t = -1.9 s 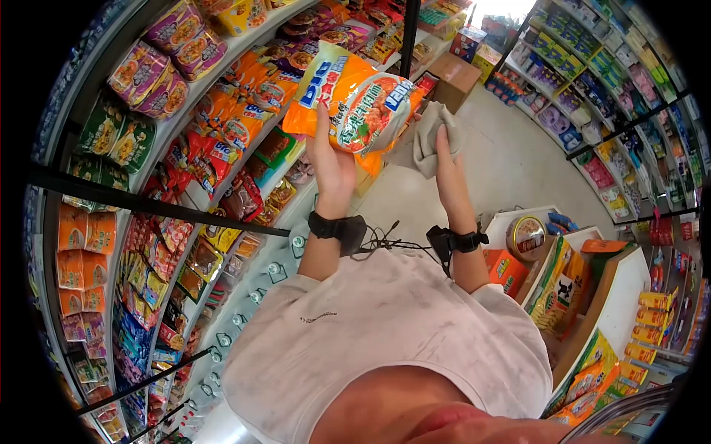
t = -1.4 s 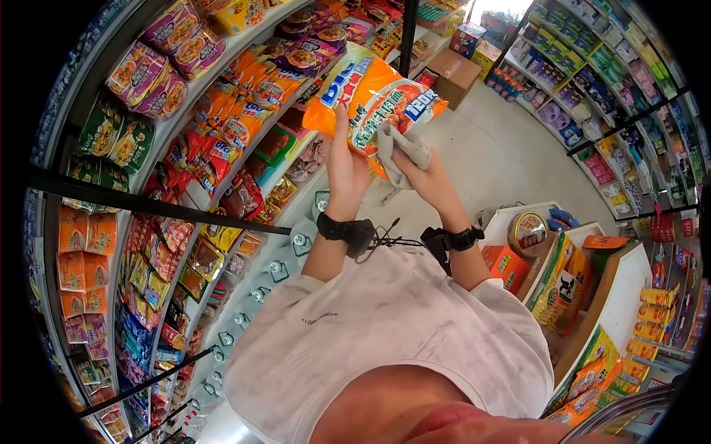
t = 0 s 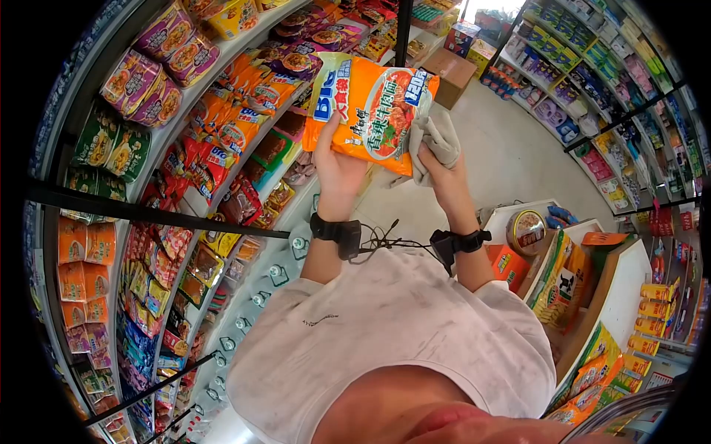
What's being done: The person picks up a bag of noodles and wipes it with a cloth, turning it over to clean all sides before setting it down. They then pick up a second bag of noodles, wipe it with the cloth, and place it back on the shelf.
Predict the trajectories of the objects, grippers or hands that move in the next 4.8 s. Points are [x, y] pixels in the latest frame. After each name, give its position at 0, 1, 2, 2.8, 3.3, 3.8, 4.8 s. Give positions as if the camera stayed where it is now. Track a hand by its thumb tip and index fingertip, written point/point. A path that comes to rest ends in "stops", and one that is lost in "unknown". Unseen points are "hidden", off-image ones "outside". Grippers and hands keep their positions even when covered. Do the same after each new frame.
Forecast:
orange BIG instant noodle bag: [370, 112] [384, 117] [404, 143] [404, 142] [421, 165] [426, 164] [405, 152]
grey cleaning cloth: [434, 139] [460, 134] [458, 136] [498, 128] [473, 127] [489, 132] [459, 140]
left hand: [333, 115]/[345, 98] [354, 121]/[359, 106] [396, 148]/[394, 125] [388, 130]/[385, 113] [421, 150]/[417, 132] [405, 132]/[421, 128] [344, 119]/[356, 100]
right hand: [420, 144]/[419, 127] [444, 136]/[450, 122] [455, 143]/[453, 131] [514, 125]/[493, 108] [464, 125]/[459, 121] [488, 125]/[488, 114] [447, 148]/[448, 130]

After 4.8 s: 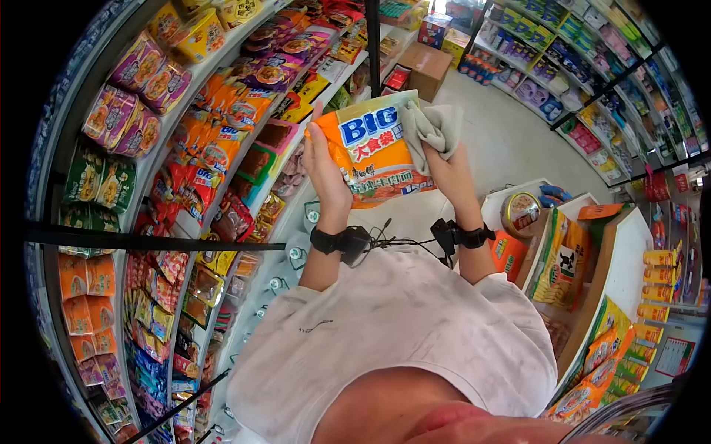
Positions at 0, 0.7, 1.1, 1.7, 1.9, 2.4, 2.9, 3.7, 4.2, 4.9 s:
orange BIG instant noodle bag: [378, 150] [358, 148] [350, 150] [309, 189] [305, 210] [314, 188] [413, 182] [511, 203] [503, 188] [502, 192]
grey cleaning cloth: [431, 131] [408, 153] [399, 157] [367, 130] [326, 164] [370, 149] [483, 151] [555, 169] [542, 202] [565, 202]
left hand: [311, 126]/[323, 106] [301, 125]/[320, 109] [291, 131]/[310, 115] [310, 185]/[298, 158] [301, 204]/[295, 177] [281, 190]/[290, 173] [362, 158]/[386, 156] [515, 166]/[507, 171] [492, 135]/[486, 153] [475, 132]/[487, 144]
right hand: [419, 140]/[419, 122] [400, 152]/[395, 133] [392, 155]/[388, 144] [357, 145]/[357, 121] [334, 184]/[320, 162] [355, 153]/[359, 141] [473, 142]/[470, 133] [542, 180]/[551, 171] [529, 208]/[536, 197] [559, 195]/[556, 185]

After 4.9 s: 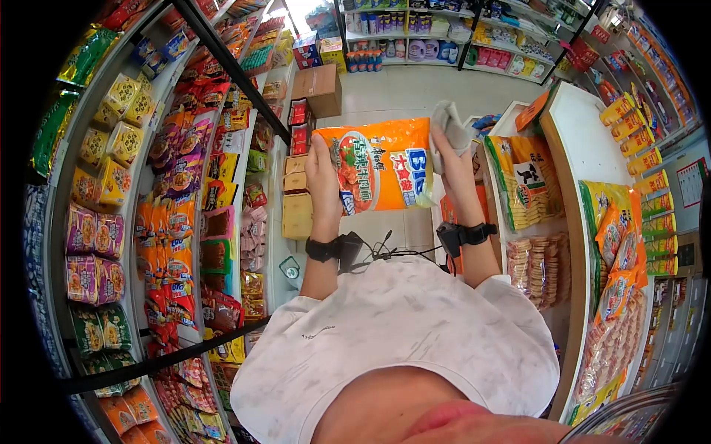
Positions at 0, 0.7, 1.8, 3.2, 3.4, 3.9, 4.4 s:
orange BIG instant noodle bag: [377, 165] [353, 147] [373, 138] [401, 155] [398, 152] [369, 136] [345, 135]
grey cleaning cloth: [450, 130] [450, 135] [457, 137] [478, 118] [485, 129] [421, 148] [417, 153]
left hand: [313, 136]/[337, 135] [283, 148]/[302, 137] [345, 138]/[348, 130] [399, 175]/[382, 144] [394, 173]/[378, 146] [378, 154]/[358, 133] [339, 143]/[328, 132]
right hand: [436, 128]/[433, 120] [445, 125]/[433, 121] [469, 125]/[443, 117] [459, 122]/[462, 107] [481, 123]/[480, 112] [407, 150]/[403, 143] [403, 152]/[399, 147]

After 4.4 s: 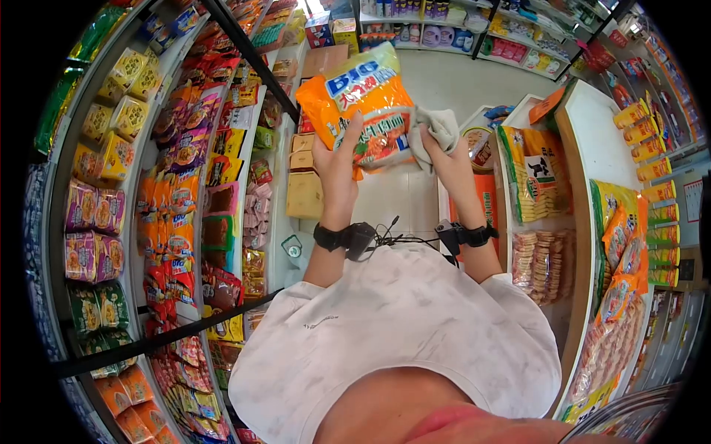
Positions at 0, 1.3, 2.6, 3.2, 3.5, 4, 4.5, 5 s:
orange BIG instant noodle bag: [362, 111] [354, 105] [376, 105] [378, 102] [359, 106] [351, 109] [343, 106] [332, 110]
grey cleaning cloth: [434, 134] [386, 161] [368, 165] [367, 122] [374, 142] [431, 125] [427, 126] [407, 136]
left hand: [355, 118]/[344, 107] [345, 113]/[330, 101] [340, 107]/[367, 99] [327, 112]/[361, 98] [315, 115]/[344, 100] [309, 112]/[328, 95] [326, 112]/[329, 99] [321, 124]/[318, 107]
right hand: [421, 132]/[416, 127] [375, 161]/[373, 149] [377, 165]/[361, 139] [359, 156]/[361, 119] [376, 158]/[369, 125] [449, 111]/[421, 107] [418, 132]/[414, 123] [401, 137]/[402, 127]

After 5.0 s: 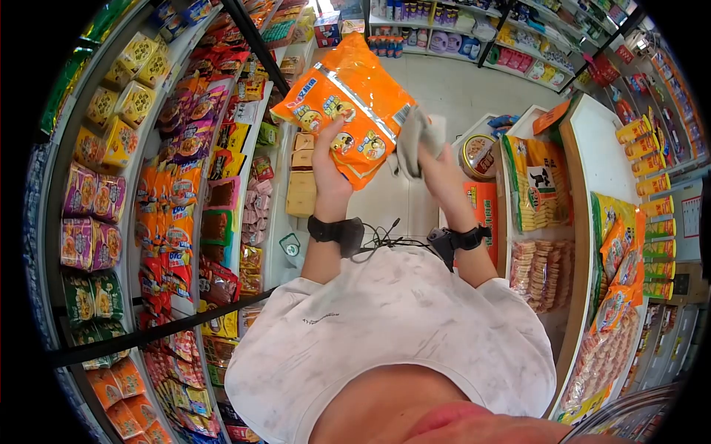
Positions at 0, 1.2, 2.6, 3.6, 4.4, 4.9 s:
orange BIG instant noodle bag: [350, 109] [329, 173] [525, 142] [529, 96] [551, 131] [592, 206]
grey cleaning cloth: [420, 140] [388, 123] [564, 167] [506, 107] [570, 177] [610, 252]
left hand: [339, 122]/[336, 105] [315, 213]/[312, 163] [509, 148]/[502, 131] [506, 83]/[519, 95] [541, 127]/[545, 125] [580, 196]/[594, 185]
right hand: [415, 141]/[415, 131] [373, 121]/[374, 108] [564, 153]/[562, 153] [498, 111]/[509, 89] [568, 159]/[568, 162] [613, 236]/[613, 238]

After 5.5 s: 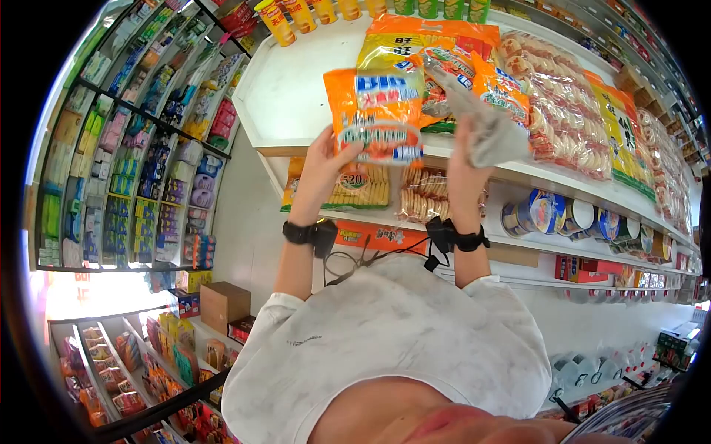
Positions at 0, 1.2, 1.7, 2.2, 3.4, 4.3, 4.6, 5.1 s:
orange BIG instant noodle bag: [375, 117] [345, 114] [345, 114] [345, 114] [345, 114] hidden hidden hidden
grey cleaning cloth: [489, 130] [255, 265] [253, 400] [241, 409] [278, 439] outside outside outside
left hand: [360, 146]/[354, 124] [244, 308]/[240, 294] [257, 408]/[251, 405] [247, 412]/[247, 413] outside/[275, 442] outside outside outside
right hand: [457, 119]/[466, 104] [250, 268]/[248, 252] [244, 393]/[242, 391] [225, 398]/[221, 392] [280, 442]/[264, 443] outside outside outside

